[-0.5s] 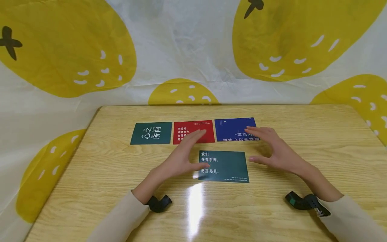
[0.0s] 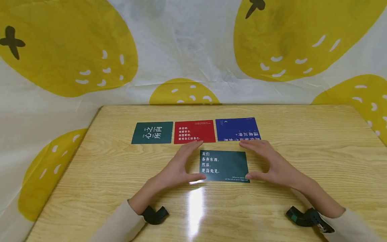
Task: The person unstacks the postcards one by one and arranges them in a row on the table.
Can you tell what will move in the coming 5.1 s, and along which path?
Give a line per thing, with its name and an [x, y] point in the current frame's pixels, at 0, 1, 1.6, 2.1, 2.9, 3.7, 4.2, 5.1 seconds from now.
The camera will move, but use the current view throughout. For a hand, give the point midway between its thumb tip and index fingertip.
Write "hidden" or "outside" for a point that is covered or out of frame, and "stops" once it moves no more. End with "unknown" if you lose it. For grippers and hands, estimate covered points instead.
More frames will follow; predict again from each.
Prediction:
dark green postcard with four lines of white text: [224, 166] [224, 166] [224, 165] [224, 165] [225, 166] [232, 160] [243, 155] [266, 138]
right hand: [248, 161] [246, 169] [245, 168] [245, 167] [246, 168] [249, 165] [262, 159] [289, 140]

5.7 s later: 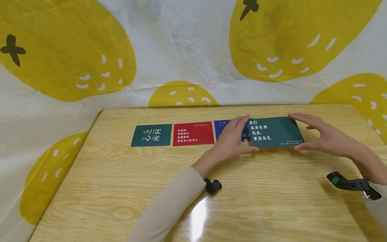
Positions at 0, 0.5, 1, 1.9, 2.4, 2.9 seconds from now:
dark green postcard with four lines of white text: [276, 132] [282, 129] [285, 129] [282, 129] stops
left hand: [259, 132] [267, 128] [271, 127] stops

